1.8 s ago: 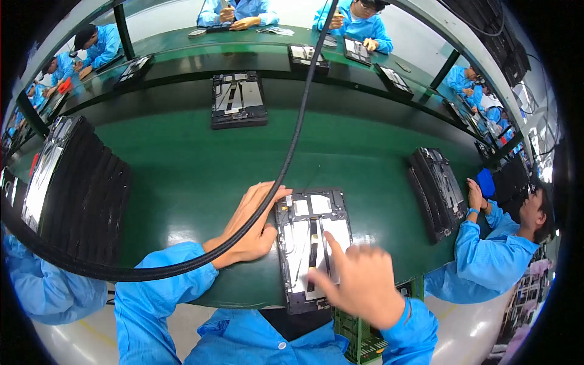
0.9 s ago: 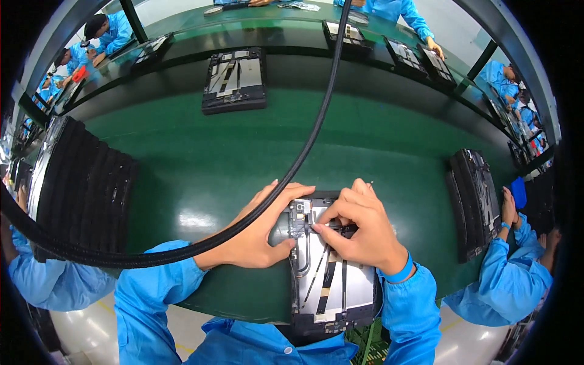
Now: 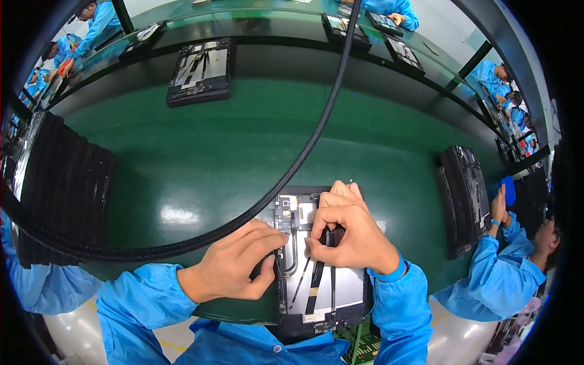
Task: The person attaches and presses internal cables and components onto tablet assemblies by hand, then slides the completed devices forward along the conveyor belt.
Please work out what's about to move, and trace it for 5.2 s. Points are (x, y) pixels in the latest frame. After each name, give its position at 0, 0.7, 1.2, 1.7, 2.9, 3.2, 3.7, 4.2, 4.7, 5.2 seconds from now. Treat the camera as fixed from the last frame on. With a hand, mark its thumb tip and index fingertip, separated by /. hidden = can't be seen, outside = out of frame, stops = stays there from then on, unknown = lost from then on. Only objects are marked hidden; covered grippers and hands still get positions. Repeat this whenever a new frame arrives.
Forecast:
left hand: (265, 260)/(283, 239) (271, 258)/(272, 253) (291, 264)/(333, 251) (327, 265)/(344, 244) (328, 261)/(342, 242) (327, 261)/(342, 242) (327, 259)/(337, 245) (331, 260)/(336, 246) stops
right hand: (314, 244)/(324, 242) (325, 235)/(332, 236) (348, 229)/(350, 225) (356, 228)/(360, 222) (350, 220)/(353, 219) (340, 219)/(341, 215) (338, 216)/(334, 207) (350, 228)/(331, 183) stops

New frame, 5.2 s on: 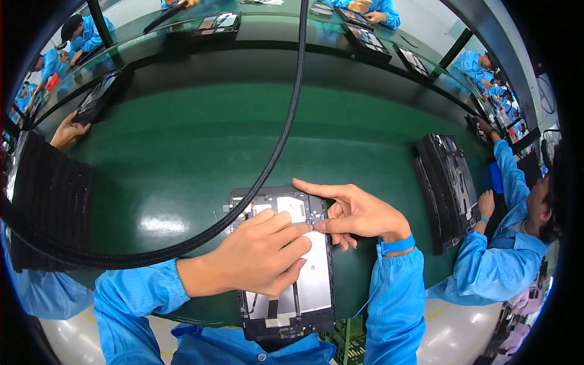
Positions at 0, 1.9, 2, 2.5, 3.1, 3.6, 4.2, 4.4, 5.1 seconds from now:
open tablet assembly with silver interior: (284, 261) (284, 262) (284, 262) (286, 263) (289, 256) (274, 272) (281, 269) stops
left hand: (295, 262)/(301, 247) (292, 257)/(296, 247) (292, 257)/(297, 247) (272, 228)/(278, 218) (232, 215)/(227, 186) (239, 242)/(222, 225) (239, 322)/(235, 322) (237, 322)/(235, 321) (225, 301)/(226, 299)
right hand: (318, 231)/(296, 185) (316, 229)/(298, 183) (317, 230)/(298, 184) (320, 225)/(300, 181) (319, 224)/(303, 179) (254, 274)/(251, 262) (252, 263)/(250, 259) (249, 265)/(247, 259) (245, 269)/(239, 262)

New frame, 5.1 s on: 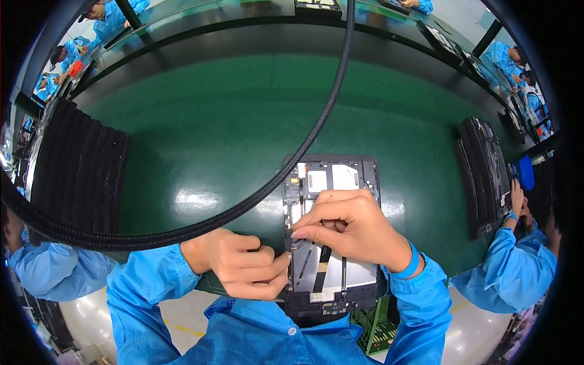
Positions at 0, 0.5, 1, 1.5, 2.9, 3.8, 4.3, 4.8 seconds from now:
open tablet assembly with silver interior: (332, 236) (336, 238) (338, 237) (336, 235) (337, 234) (337, 235) (333, 231) (322, 228)
left hand: (274, 269)/(276, 267) (272, 265)/(279, 259) (271, 258)/(281, 258) (275, 259)/(281, 256) (270, 255)/(276, 247) (278, 247)/(282, 238) (275, 228)/(282, 215) (271, 231)/(284, 216)
right hand: (300, 235)/(294, 227) (301, 238)/(293, 229) (302, 236)/(293, 227) (285, 227)/(285, 223) (287, 220)/(290, 214) (288, 212)/(288, 205) (297, 199)/(294, 189) (305, 200)/(303, 193)

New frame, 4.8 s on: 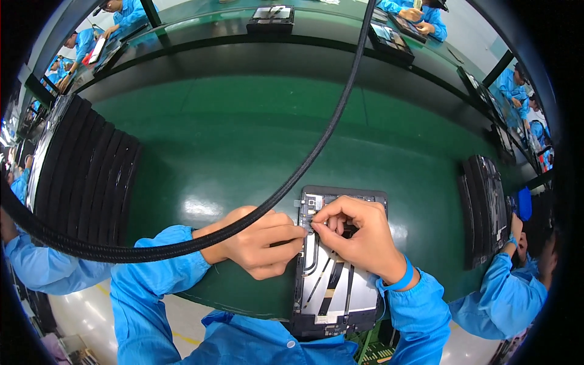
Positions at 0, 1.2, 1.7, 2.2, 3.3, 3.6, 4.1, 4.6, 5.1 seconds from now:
open tablet assembly with silver interior: (339, 261) (351, 260) (310, 81) (274, 66) (204, 73) stops
open tablet assembly with silver interior: hidden (543, 216) (543, 216) (513, 198) (289, 338) (278, 333) (260, 293) (257, 275) (279, 269)
left hand: (282, 255)/(296, 242) (309, 324)/(338, 321) (284, 127)/(299, 122) (258, 110)/(266, 102) (276, 222)/(295, 177) (264, 243)/(302, 198) (268, 252)/(306, 205) (266, 249)/(313, 207) (259, 257)/(279, 246)
right hand: (317, 228)/(316, 221) (414, 190)/(426, 168) (468, 228)/(484, 208) (490, 222)/(510, 216) (274, 320)/(275, 298) (311, 227)/(315, 210) (309, 224)/(320, 220) (317, 254)/(325, 251) (318, 261)/(325, 258)

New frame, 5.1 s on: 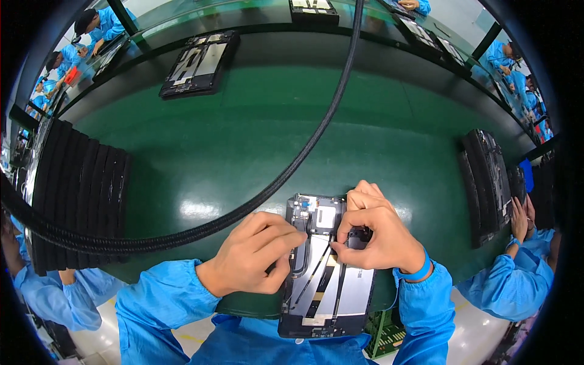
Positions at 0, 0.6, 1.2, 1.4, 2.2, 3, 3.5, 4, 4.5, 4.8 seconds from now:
open tablet assembly with silver interior: (328, 265) (348, 255) (362, 264) (379, 273) (403, 276) (402, 270) (400, 266) (387, 261) (391, 259) (393, 257)
left hand: (281, 251)/(302, 237) (283, 261)/(299, 244) (290, 260)/(305, 258) (307, 260)/(334, 265) (342, 267)/(360, 254) (353, 279)/(357, 260) (350, 271)/(355, 258) (346, 264)/(348, 258) (351, 265)/(345, 261) (353, 263)/(348, 259)
right hand: (340, 247)/(347, 243) (340, 250)/(348, 246) (342, 246)/(350, 242) (357, 235)/(364, 233) (385, 233)/(390, 230) (385, 236)/(393, 232) (374, 218)/(375, 216) (362, 221)/(360, 214) (373, 233)/(360, 195) (374, 233)/(359, 194)

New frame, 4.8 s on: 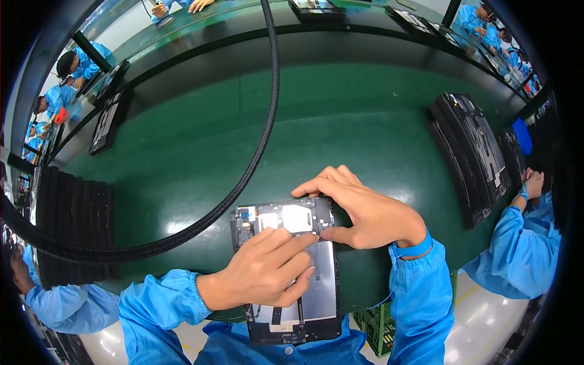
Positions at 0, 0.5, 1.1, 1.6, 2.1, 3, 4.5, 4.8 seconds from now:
left hand: (304, 270)/(294, 266) (295, 265)/(294, 260) (248, 309)/(260, 296) (254, 313)/(260, 298) (249, 287)/(256, 276) (248, 287)/(257, 275) (251, 251)/(257, 235) (248, 246)/(256, 234)
right hand: (327, 235)/(298, 196) (330, 235)/(299, 191) (281, 288)/(271, 281) (277, 274)/(272, 273) (277, 264)/(272, 258) (268, 247)/(268, 244) (268, 228)/(258, 212) (263, 226)/(254, 208)

